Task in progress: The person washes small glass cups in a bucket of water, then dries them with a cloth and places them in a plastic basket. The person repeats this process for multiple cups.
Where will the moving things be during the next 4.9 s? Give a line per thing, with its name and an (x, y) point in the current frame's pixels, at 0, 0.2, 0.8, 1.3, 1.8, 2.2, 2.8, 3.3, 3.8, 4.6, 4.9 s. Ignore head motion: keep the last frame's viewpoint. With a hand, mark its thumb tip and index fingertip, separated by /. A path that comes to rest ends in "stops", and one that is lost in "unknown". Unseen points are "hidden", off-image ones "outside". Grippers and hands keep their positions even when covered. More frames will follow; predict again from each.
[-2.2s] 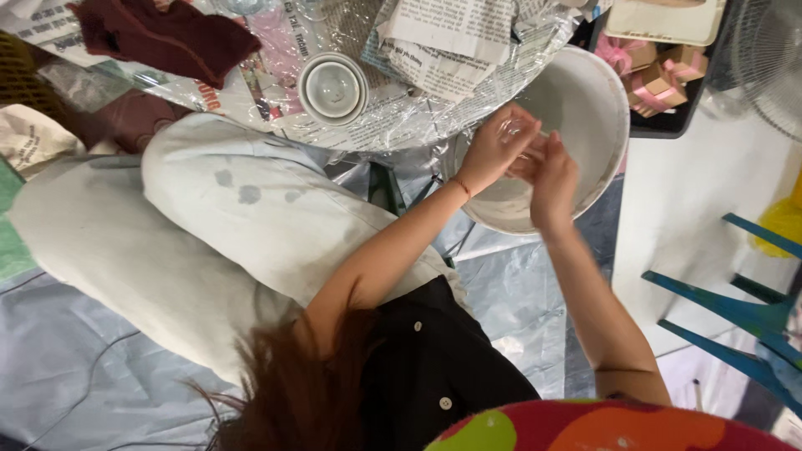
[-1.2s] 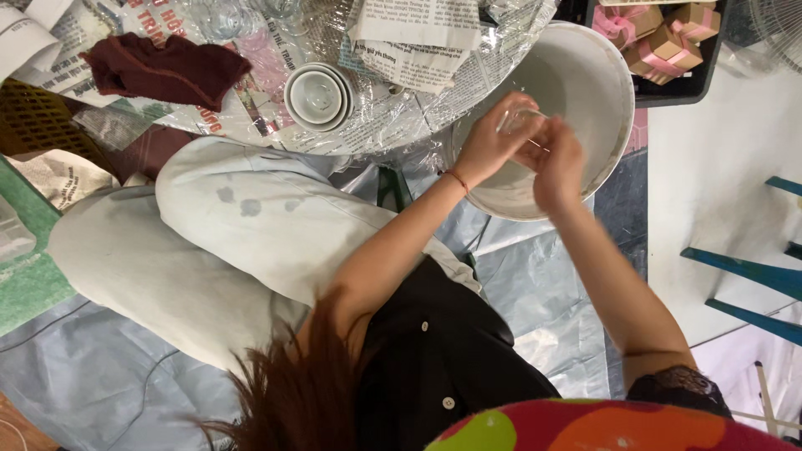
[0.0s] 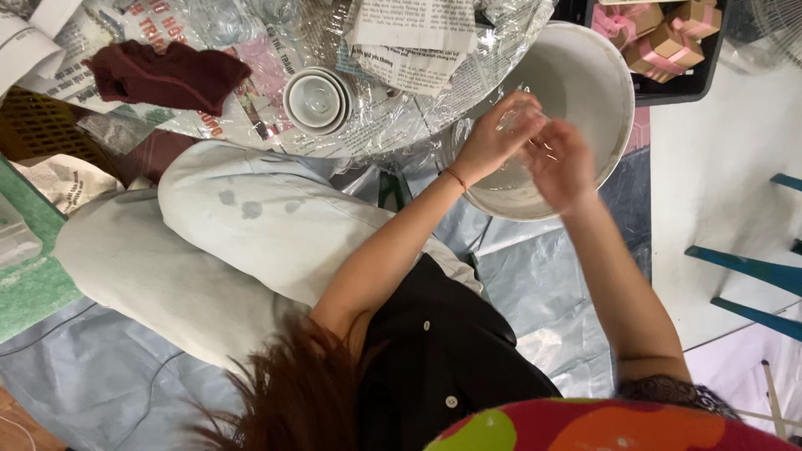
clear glass cup: (526, 130) (527, 127) (528, 135) (523, 134) (525, 134) (514, 119) (512, 121) (511, 127) (509, 128) (515, 135) (522, 130)
left hand: (540, 124)/(536, 106) (533, 120)/(534, 108) (532, 114)/(537, 109) (523, 109)/(533, 121) (518, 110)/(526, 118) (524, 114)/(499, 98) (510, 102)/(502, 99) (492, 93)/(514, 106) (495, 93)/(514, 109) (504, 108)/(520, 119) (513, 108)/(523, 111)
right hand: (556, 119)/(531, 122) (550, 128)/(515, 120) (526, 190)/(517, 138) (504, 204)/(507, 128) (507, 195)/(506, 142) (566, 116)/(542, 123) (553, 101)/(522, 117) (497, 162)/(491, 124) (485, 165)/(504, 112) (483, 179)/(500, 136) (512, 177)/(507, 121)

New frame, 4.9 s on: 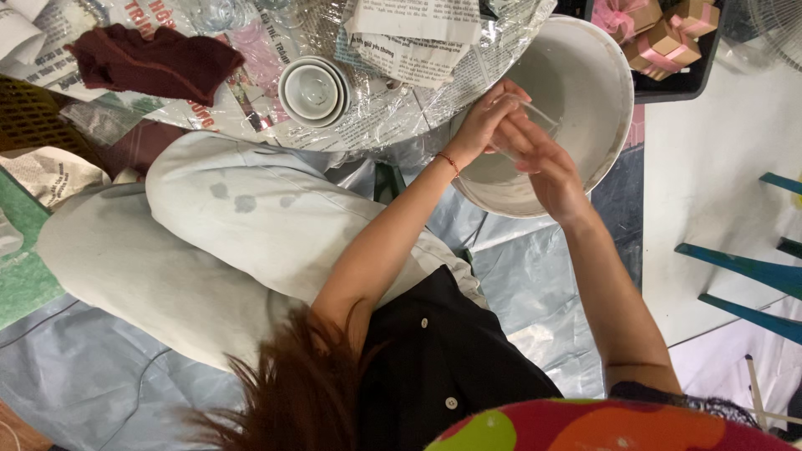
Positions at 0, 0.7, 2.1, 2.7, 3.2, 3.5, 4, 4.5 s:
left hand: (515, 99)/(524, 101) (512, 103)/(526, 104) (518, 94)/(520, 99) (520, 105)/(520, 119) (517, 93)/(526, 101) (525, 95)/(530, 97) (519, 93)/(516, 107) (520, 93)/(515, 95)
right hand: (513, 170)/(509, 112) (511, 159)/(498, 133) (502, 163)/(494, 141) (524, 157)/(503, 154) (533, 166)/(521, 150) (563, 155)/(524, 152) (556, 156)/(532, 144) (565, 148)/(533, 146)

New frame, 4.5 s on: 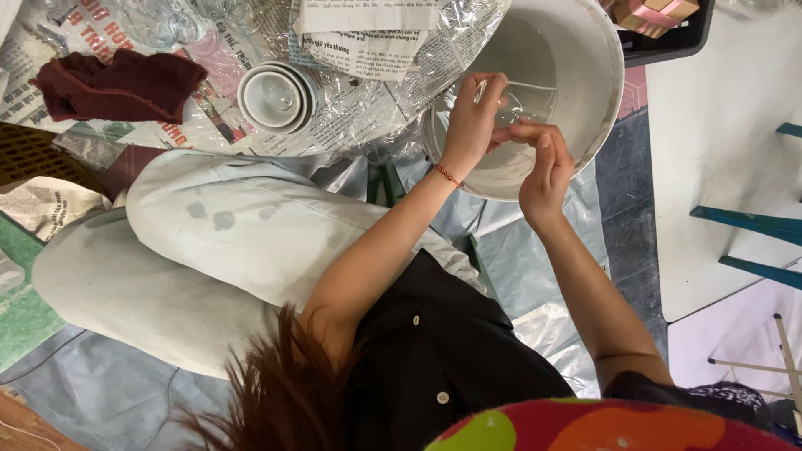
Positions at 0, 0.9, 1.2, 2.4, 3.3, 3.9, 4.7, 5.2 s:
clear glass cup: (520, 105) (485, 93) (476, 105) (520, 95) (519, 97) (522, 105) (506, 95) (492, 94)
left hand: (500, 77)/(498, 79) (490, 108)/(464, 91) (472, 91)/(448, 84) (518, 83)/(504, 67) (518, 97)/(505, 71) (528, 90)/(516, 74) (500, 82)/(497, 72) (487, 100)/(471, 78)
right hand: (548, 132)/(517, 133) (518, 79)/(502, 94) (528, 91)/(507, 100) (561, 87)/(529, 113) (556, 92)/(516, 115) (559, 104)/(511, 116) (499, 92)/(495, 83) (546, 70)/(520, 82)

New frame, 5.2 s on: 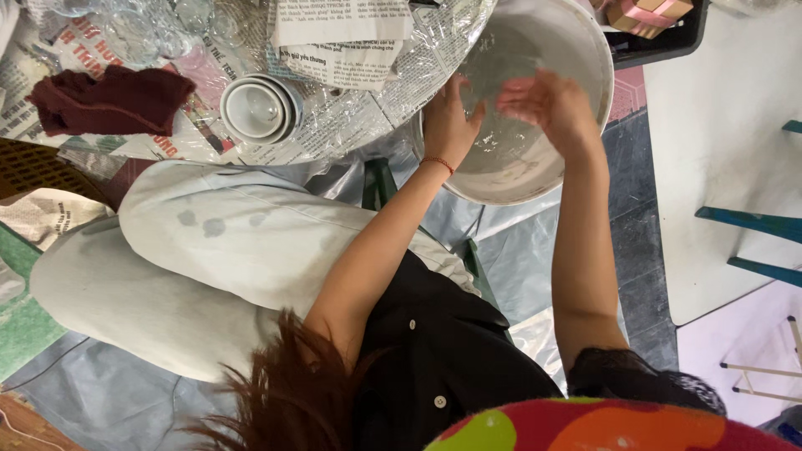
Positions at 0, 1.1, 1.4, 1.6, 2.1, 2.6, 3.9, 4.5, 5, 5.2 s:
clear glass cup: (486, 100) (480, 119) (497, 112) (497, 101) (480, 91) (494, 103) (492, 109) (491, 112) (499, 121) (497, 124)
left hand: (481, 106)/(465, 85) (470, 136)/(464, 104) (503, 99)/(486, 86) (486, 80)/(484, 80) (488, 84)/(466, 69) (473, 79)/(481, 80) (496, 80)/(490, 91) (477, 84)/(486, 98) (511, 128)/(499, 92) (513, 131)/(507, 98)
right hand: (539, 75)/(514, 87) (501, 95)/(489, 114) (527, 82)/(527, 102) (510, 85)/(510, 73) (531, 78)/(512, 84) (504, 87)/(511, 66) (520, 102)/(510, 82) (498, 114)/(508, 95) (518, 98)/(495, 124) (521, 95)/(491, 121)

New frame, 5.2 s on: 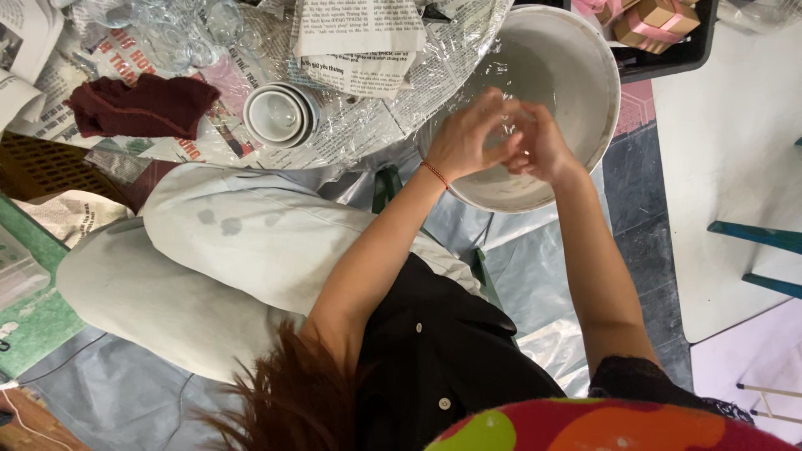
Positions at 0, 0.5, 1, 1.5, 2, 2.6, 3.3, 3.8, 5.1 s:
clear glass cup: (504, 130) (498, 120) (506, 112) (502, 105) (499, 105) (509, 115) (515, 117) (522, 153) (475, 111)
left hand: (520, 137)/(514, 106) (514, 96)/(502, 90) (490, 87)/(496, 84) (466, 78)/(499, 84) (476, 82)/(489, 88) (505, 96)/(497, 85) (496, 87)/(501, 94) (528, 170)/(537, 139) (472, 113)/(474, 101)
right hand: (528, 104)/(498, 128) (534, 105)/(519, 102) (543, 93)/(508, 117) (501, 125)/(496, 129) (544, 99)/(521, 108) (539, 115)/(507, 129) (520, 126)/(499, 137) (536, 112)/(525, 126) (473, 92)/(464, 104)

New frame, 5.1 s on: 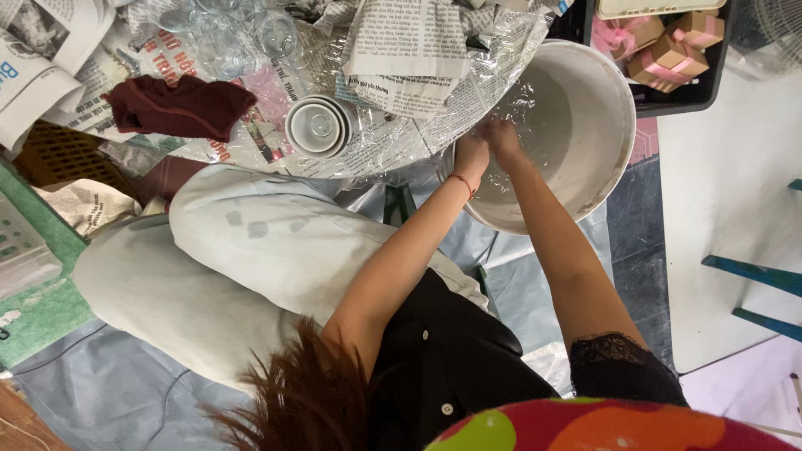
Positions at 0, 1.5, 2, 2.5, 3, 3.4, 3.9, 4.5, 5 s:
clear glass cup: (490, 132) (508, 195) (521, 183) (539, 152) (551, 144) (545, 139) (545, 136) (505, 139) (503, 135)
maroon cloth: (179, 108) (179, 108) (179, 108) (179, 108) (179, 108) (179, 108) (179, 108) (179, 108) (253, 171)
left hand: (488, 134)/(491, 122) (502, 134)/(513, 152) (504, 128)/(509, 142) (538, 131)/(522, 122) (526, 116)/(535, 112) (506, 97)/(539, 104) (530, 124)/(528, 123) (467, 117)/(504, 143) (462, 115)/(506, 136)
right hand: (490, 113)/(479, 123) (507, 205)/(518, 204) (532, 146)/(540, 173) (575, 129)/(557, 148) (572, 151)/(546, 161) (546, 167)/(535, 137) (557, 149)/(600, 128) (222, 163)/(209, 146) (260, 189)/(284, 163)

